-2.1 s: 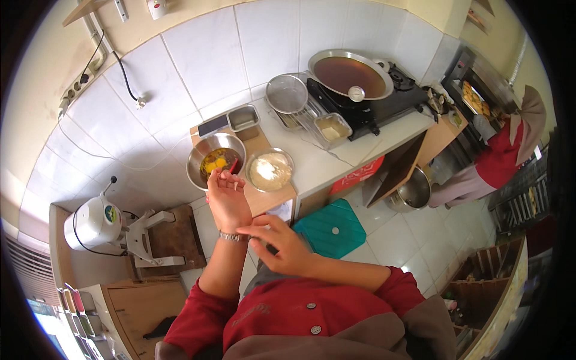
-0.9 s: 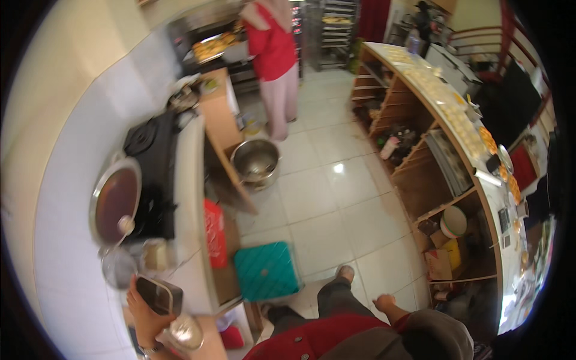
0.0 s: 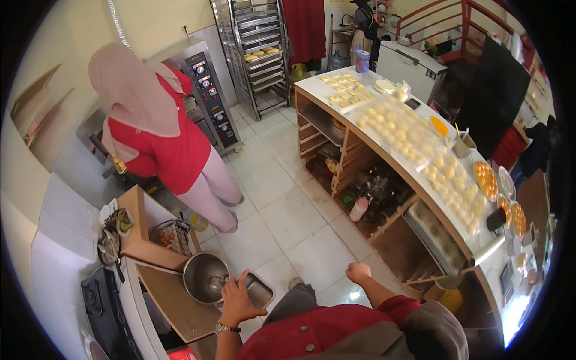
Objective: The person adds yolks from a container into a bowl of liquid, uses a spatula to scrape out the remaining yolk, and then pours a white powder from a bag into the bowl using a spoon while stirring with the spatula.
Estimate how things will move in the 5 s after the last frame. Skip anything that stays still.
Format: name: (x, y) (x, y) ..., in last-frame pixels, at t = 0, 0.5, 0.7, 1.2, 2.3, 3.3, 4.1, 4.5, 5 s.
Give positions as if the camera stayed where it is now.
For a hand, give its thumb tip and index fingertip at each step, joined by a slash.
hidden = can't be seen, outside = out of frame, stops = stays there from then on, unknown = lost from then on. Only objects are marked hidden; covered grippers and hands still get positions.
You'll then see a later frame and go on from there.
small rectangular steel container: (256, 291) (257, 149) (261, 114) (261, 73) (318, 32) (347, 21) (345, 28) stops
left hand: (263, 311)/(246, 272) (259, 177)/(255, 145) (263, 138)/(261, 113) (258, 88)/(260, 73) (312, 41)/(317, 31) (346, 28)/(342, 18) (346, 34)/(336, 30) stops
right hand: (349, 272)/(351, 272) (354, 235)/(357, 236) (324, 189)/(326, 191) (286, 86)/(284, 87) (341, 55)/(340, 54) (384, 49)/(383, 49) (386, 45)/(385, 45) (384, 33)/(383, 33) (384, 29)/(388, 27)

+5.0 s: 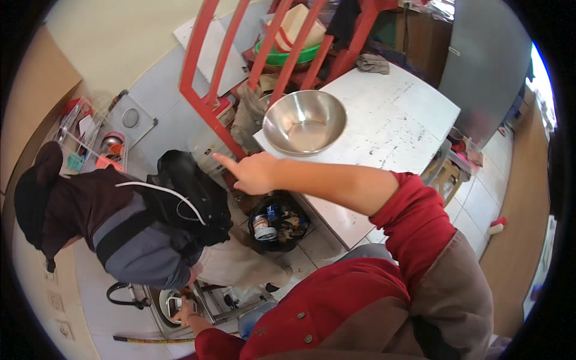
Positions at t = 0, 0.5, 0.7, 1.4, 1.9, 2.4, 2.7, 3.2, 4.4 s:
left hand: (183, 297)/(169, 320) (183, 300)/(171, 320) (184, 300)/(173, 320) (192, 302)/(177, 318) (266, 343)/(270, 343) (284, 320)/(286, 321) (311, 306)/(309, 302) (342, 256)/(345, 256) (422, 346)/(437, 330)
right hand: (241, 187)/(221, 154) (222, 173)/(186, 148) (197, 149)/(162, 134) (247, 216)/(229, 203) (362, 272)/(352, 258) (393, 289)/(384, 277) (395, 292)/(388, 279) (410, 304)/(411, 291) (439, 315)/(420, 311)

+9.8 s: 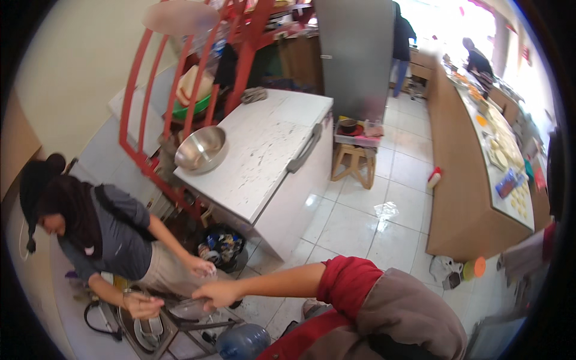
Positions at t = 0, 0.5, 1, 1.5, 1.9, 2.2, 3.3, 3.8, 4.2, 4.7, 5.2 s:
round mesh sieve with wire handle: (189, 309) (354, 265) (489, 265) (536, 263) hidden hidden (542, 221) (541, 176) (532, 151) (527, 138) (526, 134)
right hand: (208, 310)/(201, 303) (332, 286)/(329, 279) (453, 288)/(454, 286) (515, 289)/(519, 280) (528, 282)/(531, 274) (524, 280)/(525, 283) (531, 236)/(530, 238) (532, 192)/(533, 193) (526, 166)/(527, 167) (525, 151)/(525, 152) (527, 144)/(526, 146)

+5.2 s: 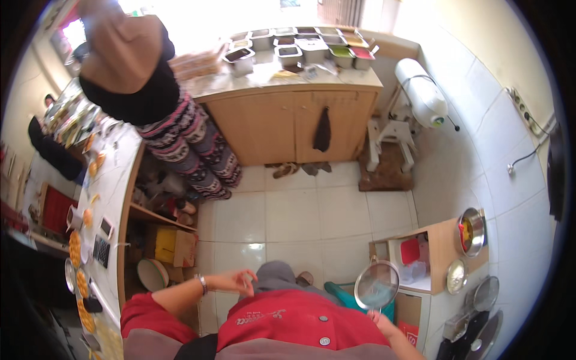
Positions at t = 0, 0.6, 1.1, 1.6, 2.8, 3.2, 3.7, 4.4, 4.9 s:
round mesh sieve with wire handle: (377, 285) (403, 203) (411, 174) (424, 139) (420, 150) (441, 131) (469, 137) (410, 151) (452, 189)
dark grey cloth: (322, 131) (325, 133) (341, 124) (382, 144) (405, 145) (404, 136) (404, 134) (392, 151) (392, 141)
left hand: (250, 292)/(259, 281) (321, 125)/(315, 126) (336, 122)/(336, 126) (380, 123)/(386, 141) (423, 142)/(426, 143) (417, 124)/(426, 131) (406, 119)/(417, 131) (397, 129)/(405, 136) (391, 127)/(397, 135)
right hand: (365, 317)/(365, 315) (376, 213)/(383, 218) (380, 176)/(386, 183) (383, 143)/(392, 146) (422, 178)/(424, 177) (441, 155)/(441, 163) (451, 154)/(451, 162) (412, 182)/(414, 180) (409, 178)/(409, 179)

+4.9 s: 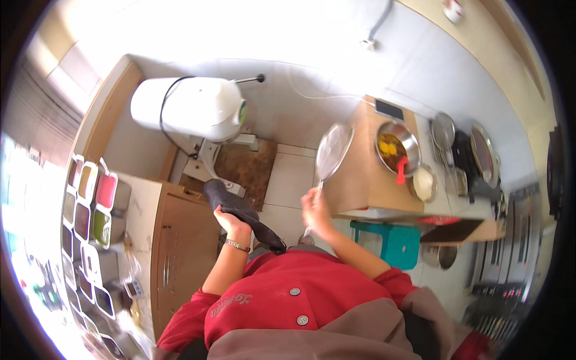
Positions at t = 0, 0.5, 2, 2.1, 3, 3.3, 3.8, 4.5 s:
round mesh sieve with wire handle: (334, 151) (251, 201) (256, 202) (256, 205) (255, 157) (262, 191) (263, 181) (261, 207)
dark grey cloth: (239, 211) (230, 209) (227, 178) (227, 179) (263, 208) (250, 214) (239, 212) (250, 201)
left hand: (218, 204)/(229, 195) (219, 204)/(228, 191) (234, 193)/(242, 188) (229, 190)/(238, 188) (235, 203)/(249, 190) (233, 201)/(246, 189) (222, 208)/(234, 197) (269, 223)/(269, 219)
right hand: (298, 210)/(297, 209) (293, 228)/(286, 223) (296, 230)/(282, 212) (298, 237)/(283, 219) (296, 199)/(303, 190) (299, 224)/(302, 219) (292, 220)/(304, 215) (278, 237)/(284, 235)

